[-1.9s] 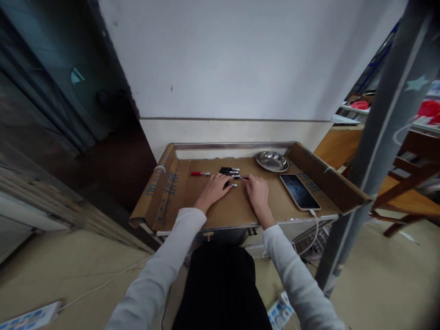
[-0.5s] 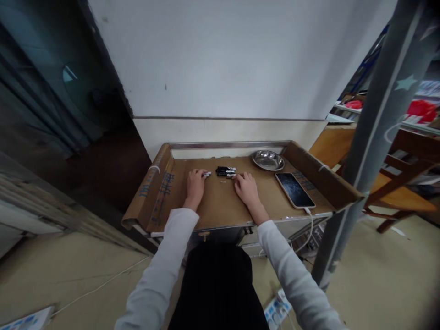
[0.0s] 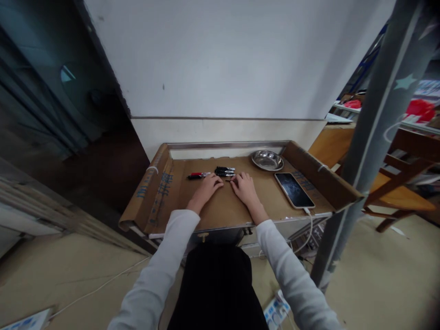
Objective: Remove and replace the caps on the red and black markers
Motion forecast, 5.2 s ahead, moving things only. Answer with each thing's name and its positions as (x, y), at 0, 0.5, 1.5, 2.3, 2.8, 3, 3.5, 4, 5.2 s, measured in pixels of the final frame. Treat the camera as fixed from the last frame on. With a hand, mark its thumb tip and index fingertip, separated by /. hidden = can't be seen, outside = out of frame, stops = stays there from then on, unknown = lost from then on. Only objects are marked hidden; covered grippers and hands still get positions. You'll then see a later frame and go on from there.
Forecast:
black marker: (225, 175) (222, 179) (227, 181) (225, 179) (203, 183) (202, 179) (198, 180) stops
black marker: (225, 171) (225, 171) (225, 171) (225, 171) (225, 171) (225, 171) (225, 171) (226, 175) (230, 182)
left hand: (223, 184)/(223, 184) (225, 181)/(226, 178) (228, 185)/(227, 179) (226, 182)/(225, 178) (207, 182)/(208, 180) (204, 181)/(208, 178) (222, 175)/(223, 175) (226, 177)/(227, 177) (235, 184)/(232, 181)
right hand: (232, 181)/(233, 181) (229, 183)/(226, 182) (243, 178)/(243, 179) (236, 180)/(234, 177) (240, 179)/(234, 174) (237, 177)/(232, 174) (232, 179)/(233, 176) (232, 177)/(231, 177) (241, 174)/(238, 173)

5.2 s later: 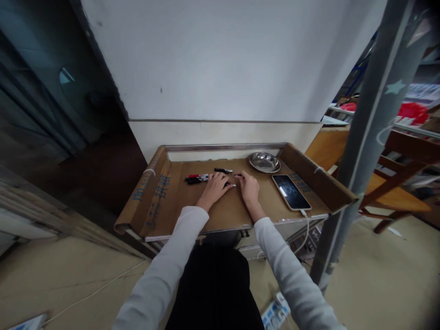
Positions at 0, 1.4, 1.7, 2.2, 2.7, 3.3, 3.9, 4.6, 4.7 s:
black marker: (227, 184) (199, 183) (195, 185) stops
black marker: (223, 171) (223, 171) (223, 171) (223, 171) (223, 171) (223, 171) (224, 170) (223, 180) (223, 180)
left hand: (232, 186)/(229, 183) (208, 183)/(210, 179) (212, 182)/(215, 181) (224, 181)/(226, 180) (224, 180)/(227, 179) (223, 176)/(223, 176) (223, 175)/(227, 169) (224, 182)/(226, 178) (224, 182)/(226, 180)
right hand: (238, 176)/(235, 175) (232, 178)/(229, 175) (230, 179)/(228, 176) (232, 178)/(232, 176) (236, 178)/(237, 177) (233, 177)/(232, 177) (233, 178)/(232, 177) (235, 181)/(234, 181) (233, 182)/(231, 180)

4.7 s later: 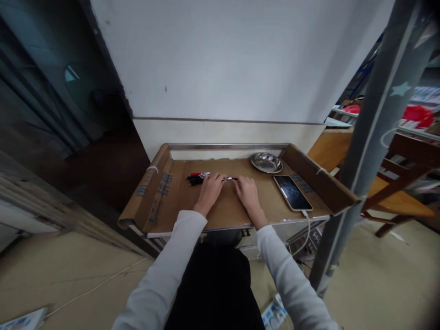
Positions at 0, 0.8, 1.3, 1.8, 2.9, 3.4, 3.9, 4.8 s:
black marker: (225, 179) (198, 187) (198, 186) (198, 186) (224, 171) (225, 169) (223, 174) (222, 176)
left hand: (226, 182)/(228, 179) (216, 189)/(219, 186) (220, 193)/(223, 190) (217, 191)/(221, 190) (226, 170)/(222, 162) (220, 167)/(219, 162) (220, 177)/(223, 174) (220, 178)/(224, 176)
right hand: (235, 182)/(232, 179) (242, 188)/(243, 182) (242, 188)/(241, 183) (242, 188)/(241, 184) (230, 172)/(226, 170) (233, 172)/(231, 169) (230, 174)/(229, 171) (229, 179)/(229, 179)

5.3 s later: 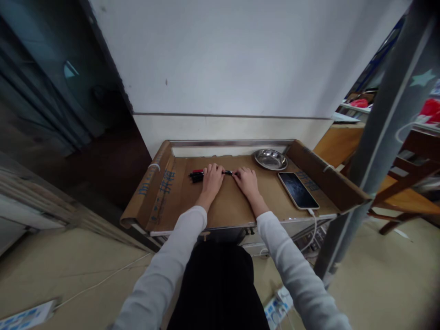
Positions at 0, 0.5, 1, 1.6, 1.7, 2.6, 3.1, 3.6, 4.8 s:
black marker: (197, 178) (197, 178) (197, 178) (197, 178) (197, 178) (197, 178) (197, 178) (197, 180) (228, 175)
black marker: (197, 181) (203, 180) (210, 183) (228, 172) (221, 168) (227, 177) (228, 175) stops
left hand: (223, 174)/(223, 172) (203, 182)/(202, 178) (211, 185)/(213, 184) (222, 165)/(220, 161) (211, 164)/(209, 161) (223, 179)/(225, 178) (223, 177)/(224, 176) (197, 185)/(195, 183) (229, 169)/(231, 163)
right hand: (234, 174)/(234, 175) (235, 174)/(234, 174) (226, 172)/(226, 170) (232, 173)/(229, 171) (235, 175)/(231, 172) (234, 185)/(234, 179) (234, 177)/(233, 176) (228, 180)/(224, 179) (229, 178)/(226, 178)

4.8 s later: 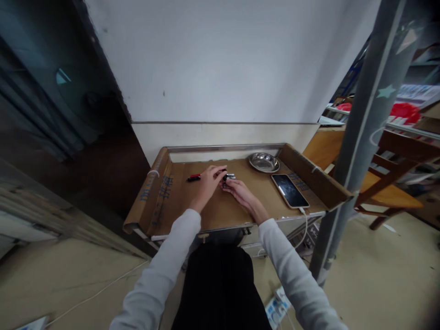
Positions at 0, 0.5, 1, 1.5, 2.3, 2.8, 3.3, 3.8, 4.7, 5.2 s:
black marker: (195, 180) (195, 180) (195, 180) (195, 180) (195, 180) (197, 178) (213, 183) (222, 177) (225, 185) (227, 186)
black marker: (224, 179) (215, 174) (222, 182) (224, 183) (226, 181) stops
left hand: (225, 173)/(227, 168) (209, 167)/(208, 165) (217, 182)/(219, 180) (220, 187)/(221, 187) (221, 184)/(222, 185) (199, 181)/(198, 177) (218, 185)/(216, 176) (217, 179)/(215, 173) (219, 189)/(224, 187) (224, 190)/(224, 188)
right hand: (225, 181)/(222, 182) (226, 186)/(223, 181) (231, 185)/(227, 180) (229, 187)/(228, 183) (232, 183)/(231, 182) (231, 185)/(228, 184) (221, 179)/(217, 179) (231, 179)/(227, 177) (231, 189)/(229, 185) (233, 188)/(231, 187)

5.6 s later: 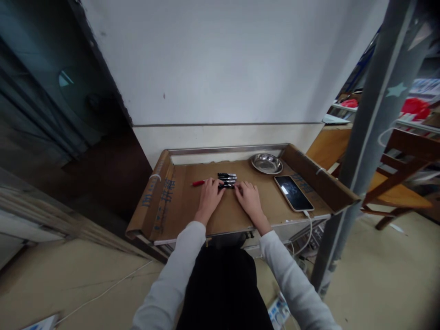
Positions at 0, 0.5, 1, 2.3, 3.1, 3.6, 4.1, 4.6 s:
red marker: (201, 182) (202, 182) (221, 183) (230, 193) stops
left hand: (222, 187)/(222, 184) (200, 185)/(201, 183) (219, 182)/(215, 174) (226, 195)/(229, 193) (206, 187)/(203, 180) (206, 190)/(204, 183) (222, 193)/(225, 191) (227, 194)/(225, 193)
right hand: (237, 188)/(236, 187) (227, 185)/(224, 181) (231, 180)/(226, 180) (236, 193)/(233, 191) (248, 188)/(249, 181) (248, 188)/(249, 185) (241, 191)/(235, 190) (237, 193)/(237, 192)

